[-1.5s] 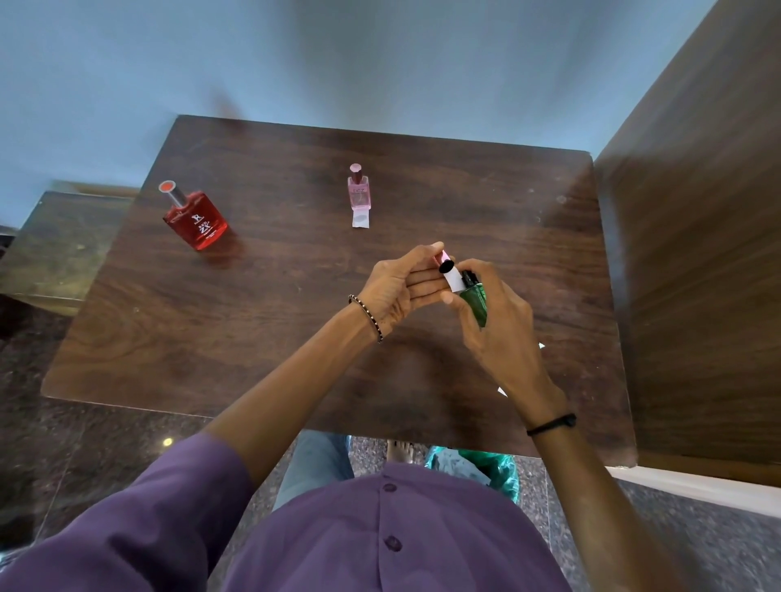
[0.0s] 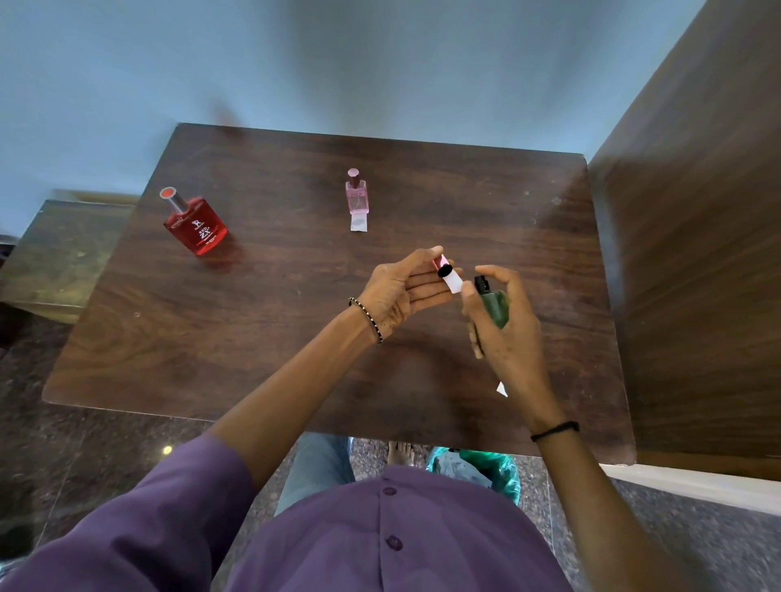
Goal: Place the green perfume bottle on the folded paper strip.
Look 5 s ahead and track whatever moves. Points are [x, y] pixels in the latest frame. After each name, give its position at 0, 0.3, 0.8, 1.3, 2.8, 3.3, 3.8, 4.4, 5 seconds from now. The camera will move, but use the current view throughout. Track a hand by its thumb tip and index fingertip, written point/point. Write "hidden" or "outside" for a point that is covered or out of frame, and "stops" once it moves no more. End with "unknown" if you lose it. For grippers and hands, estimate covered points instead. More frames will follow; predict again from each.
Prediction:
green perfume bottle: [494, 309] [495, 323] [489, 323] [471, 326] [475, 335] [467, 337] [473, 339] [484, 339] [468, 337]
pink metallic cap of the green bottle: [442, 265] [444, 268] [448, 270] [448, 270] [458, 277] stops
folded white paper strip: [454, 282] [456, 285] [456, 290] [454, 291] [461, 299] stops
left hand: [441, 253]/[451, 268] [443, 256]/[451, 270] [445, 254]/[454, 270] [447, 255]/[456, 271] [458, 263]/[467, 278] stops
right hand: [466, 285]/[474, 273] [498, 274]/[470, 298] [481, 268]/[469, 311] [459, 275]/[457, 327] [468, 284]/[461, 336] [465, 286]/[455, 337] [468, 285]/[461, 337] [501, 271]/[465, 337] [471, 291]/[453, 336]

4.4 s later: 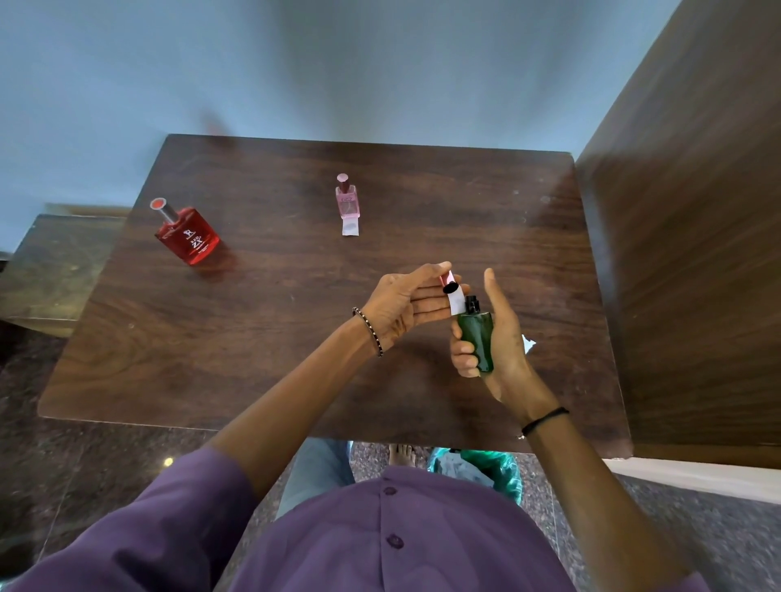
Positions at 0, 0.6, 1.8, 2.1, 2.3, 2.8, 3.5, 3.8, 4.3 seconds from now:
green perfume bottle: [476, 338] [461, 337] [465, 317] [459, 315] [458, 304] [446, 280] [415, 206] [407, 198] [413, 199]
pink metallic cap of the green bottle: [449, 282] [446, 282] [447, 275] [443, 276] [445, 272] [437, 239] [420, 177] [414, 174] [427, 168]
folded white paper strip: [456, 302] [451, 301] [441, 301] [438, 301] [430, 290] [412, 266] [394, 222] [394, 213] [393, 213]
left hand: [449, 268]/[459, 283] [447, 269]/[457, 283] [443, 262]/[451, 278] [443, 265]/[451, 282] [446, 261]/[452, 278] [410, 249]/[421, 259] [399, 234]/[391, 229] [397, 223]/[392, 224] [398, 226]/[395, 227]
right hand: [490, 270]/[458, 337] [461, 291]/[445, 337] [459, 294]/[450, 315] [452, 288]/[440, 307] [446, 281]/[444, 305] [442, 260]/[430, 269] [412, 204]/[414, 196] [407, 200]/[407, 190] [415, 191]/[411, 188]

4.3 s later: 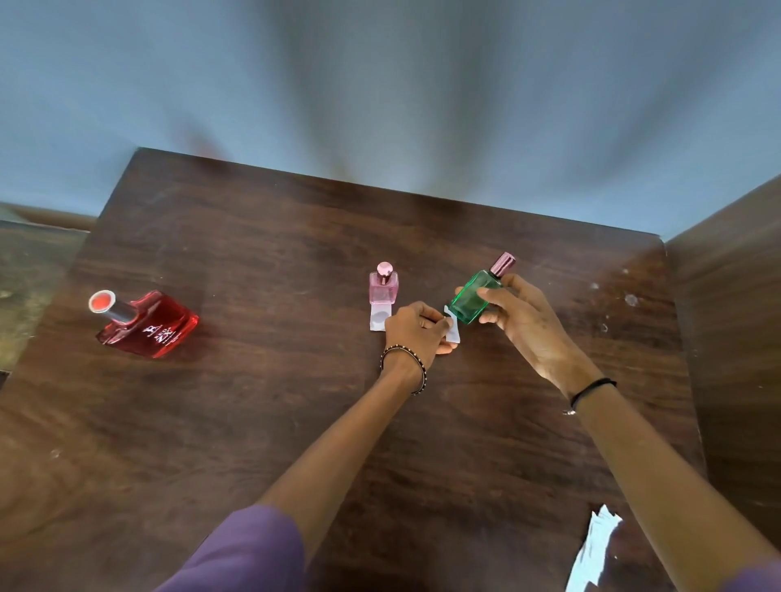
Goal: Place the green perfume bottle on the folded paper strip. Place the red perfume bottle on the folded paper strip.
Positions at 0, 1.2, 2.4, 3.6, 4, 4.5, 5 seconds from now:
green perfume bottle: [473, 297] [460, 293] [452, 293] stops
pink metallic cap of the green bottle: [503, 265] [490, 270] [464, 277] stops
left hand: [446, 323]/[441, 324] [448, 322]/[437, 314] [444, 337]/[430, 334] [565, 584]/[592, 525] [582, 587]/[605, 521] [576, 565]/[604, 528] [573, 573]/[595, 545]
right hand: [480, 289]/[473, 282] [440, 270]/[487, 270] [440, 322]/[483, 306] [588, 565]/[608, 523] [597, 557]/[610, 528] [587, 563]/[600, 537] [598, 560]/[602, 541]

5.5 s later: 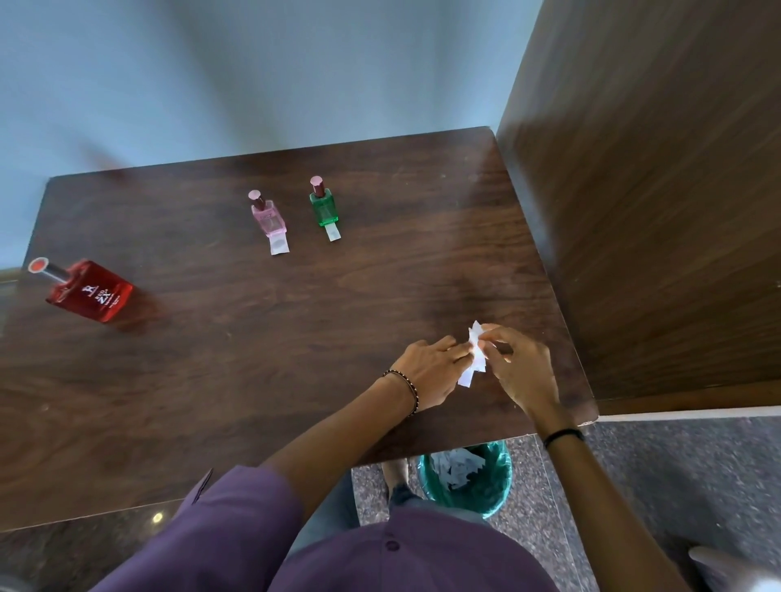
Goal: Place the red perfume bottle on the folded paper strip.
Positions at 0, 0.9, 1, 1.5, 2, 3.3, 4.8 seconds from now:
red perfume bottle: [90, 290] [90, 290] [90, 290] [90, 290] [90, 290] [157, 291] [349, 313]
silver and red cap of the red bottle: [48, 270] [48, 270] [48, 270] [48, 270] [48, 270] [119, 255] [320, 286]
folded white paper strip: hidden [512, 327] [510, 329] [405, 328] [293, 327] [221, 340] hidden
left hand: [456, 371]/[472, 351] [464, 373]/[479, 345] [462, 374]/[476, 348] [418, 319]/[428, 337] [291, 318]/[295, 319] [212, 334]/[217, 332] [326, 260]/[332, 292]
right hand: [486, 344]/[482, 339] [520, 334]/[517, 331] [518, 332]/[515, 331] [429, 338]/[426, 336] [302, 332]/[296, 326] [141, 307]/[155, 283] [334, 325]/[348, 294]

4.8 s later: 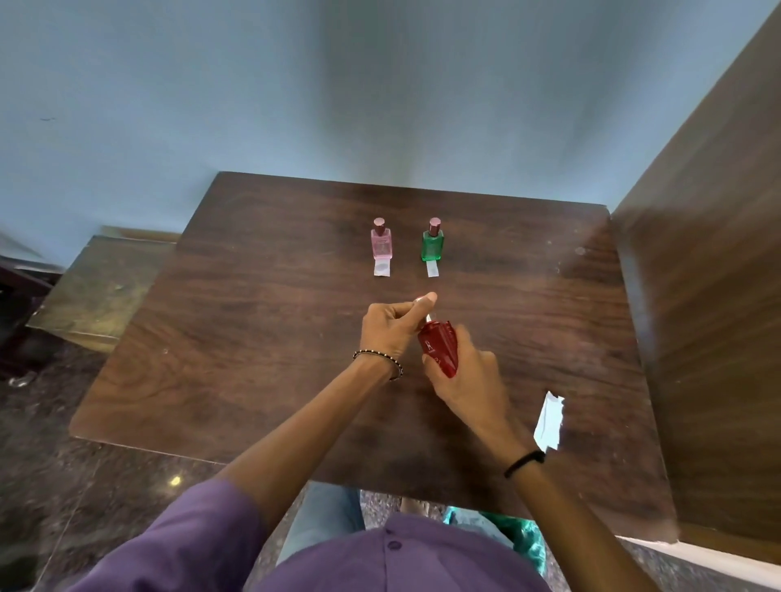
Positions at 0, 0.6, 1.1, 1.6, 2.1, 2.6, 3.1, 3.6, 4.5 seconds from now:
red perfume bottle: [439, 347] [458, 361] [477, 362] [483, 333] [474, 340] [476, 339] [478, 340] [487, 341] [498, 344]
silver and red cap of the red bottle: [426, 316] [446, 313] [443, 307] [454, 303] [448, 299] [449, 302] [455, 302] [462, 302] [464, 305]
folded white paper strip: hidden hidden [444, 317] [464, 315] [459, 315] [462, 315] [466, 316] [474, 314] [479, 315]
left hand: [434, 294]/[428, 323] [449, 299]/[448, 323] [447, 287]/[445, 308] [460, 286]/[463, 306] [456, 283]/[460, 299] [457, 287]/[460, 303] [461, 287]/[468, 303] [469, 285]/[474, 304] [470, 288]/[474, 302]
right hand: [424, 355]/[442, 330] [443, 355]/[433, 347] [475, 357]/[450, 327] [463, 338]/[474, 293] [446, 349]/[467, 298] [448, 348]/[474, 301] [447, 352]/[478, 302] [454, 354]/[486, 301] [459, 353]/[513, 308]

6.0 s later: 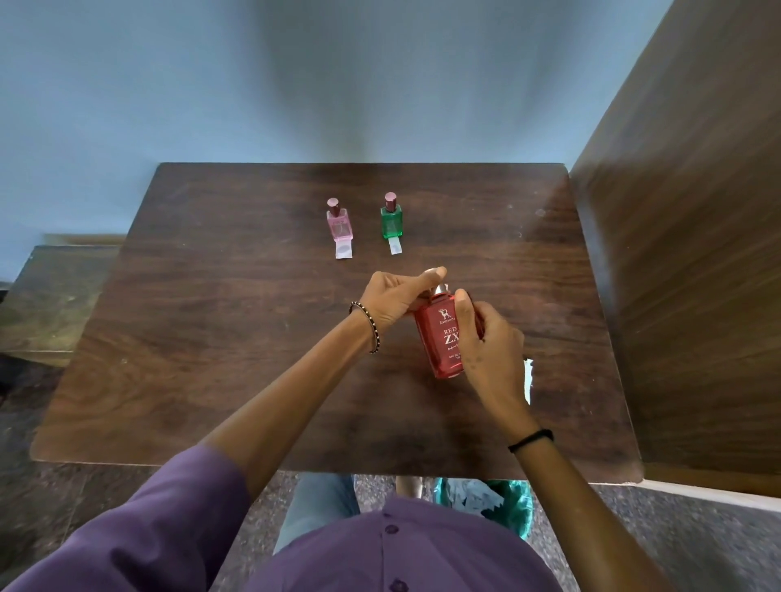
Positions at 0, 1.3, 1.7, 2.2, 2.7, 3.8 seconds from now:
red perfume bottle: [445, 333] [468, 248] [454, 209] stops
silver and red cap of the red bottle: [438, 284] [471, 202] [462, 178] [459, 185] stops
folded white paper strip: hidden [434, 261] [445, 252] [449, 240] stops
left hand: [442, 271]/[439, 301] [427, 260]/[432, 253] [439, 252]/[428, 242] [442, 236]/[430, 230] [429, 241]/[426, 237] [483, 400]/[502, 378]
right hand: [463, 295]/[456, 312] [461, 234]/[472, 230] [448, 206]/[460, 193] [447, 212]/[454, 198] [454, 228]/[462, 204] [527, 414]/[518, 372]

